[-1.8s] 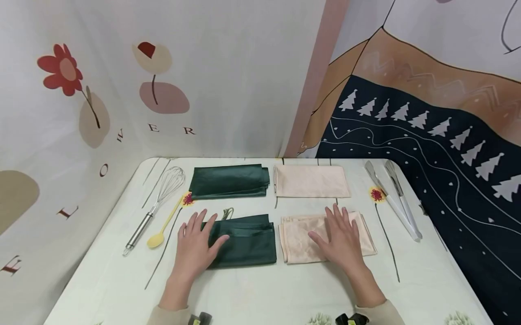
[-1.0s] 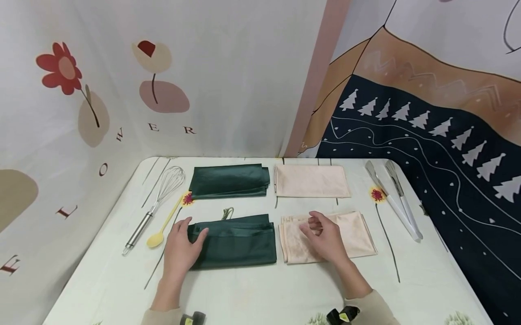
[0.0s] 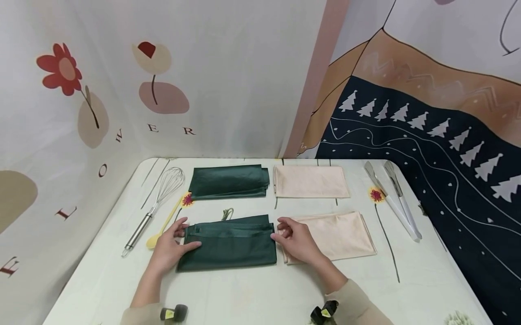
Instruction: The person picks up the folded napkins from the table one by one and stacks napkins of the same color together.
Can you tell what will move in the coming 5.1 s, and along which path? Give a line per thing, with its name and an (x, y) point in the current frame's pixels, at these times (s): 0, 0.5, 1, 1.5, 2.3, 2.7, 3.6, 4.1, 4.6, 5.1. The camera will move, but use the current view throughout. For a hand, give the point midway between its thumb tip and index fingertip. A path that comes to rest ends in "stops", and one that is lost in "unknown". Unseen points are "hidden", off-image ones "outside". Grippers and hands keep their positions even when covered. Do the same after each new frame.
folded dark green satin napkin: (230, 243) (229, 243) (229, 242) (230, 243) (228, 242) (228, 242) (228, 242) (228, 237) (231, 215) (234, 201)
left hand: (186, 230) (193, 238) (193, 235) (193, 230) (193, 237) (193, 237) (187, 250) (187, 241) (188, 220) (192, 204)
right hand: (267, 229) (263, 230) (259, 229) (258, 239) (252, 238) (252, 237) (265, 246) (263, 243) (264, 221) (264, 204)

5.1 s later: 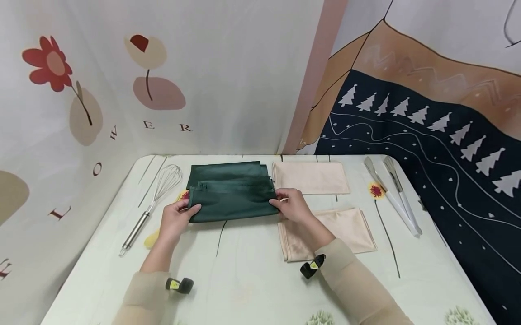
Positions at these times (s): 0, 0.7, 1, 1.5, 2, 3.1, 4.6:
folded dark green satin napkin: (233, 200) (230, 182) (230, 180) stops
left hand: (190, 203) (189, 185) (191, 182) (192, 175) (188, 172) (218, 190) (256, 212)
right hand: (263, 201) (258, 185) (257, 180) (257, 173) (257, 173) (280, 188) (320, 198)

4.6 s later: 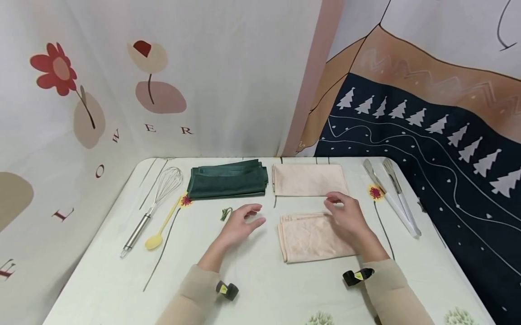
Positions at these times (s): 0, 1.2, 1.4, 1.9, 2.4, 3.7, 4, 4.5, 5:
folded peach satin napkin: (325, 237) (325, 237) (324, 236) (324, 238) (325, 237) (325, 236) (327, 236) (327, 232) (323, 219)
left hand: (256, 213) (277, 223) (277, 224) (284, 235) (283, 231) (286, 243) (288, 244) (286, 236) (281, 223)
right hand: (319, 199) (347, 219) (347, 221) (345, 223) (348, 227) (357, 245) (357, 243) (356, 239) (352, 226)

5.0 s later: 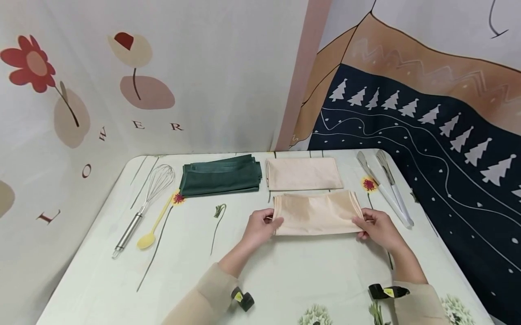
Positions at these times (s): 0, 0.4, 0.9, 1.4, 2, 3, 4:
folded peach satin napkin: (317, 214) (313, 205) (310, 197) (308, 189) (306, 178) (306, 170) (303, 173)
left hand: (276, 218) (272, 209) (270, 198) (269, 191) (268, 181) (269, 169) (258, 166)
right hand: (346, 219) (342, 210) (338, 202) (336, 192) (332, 180) (330, 168) (337, 174)

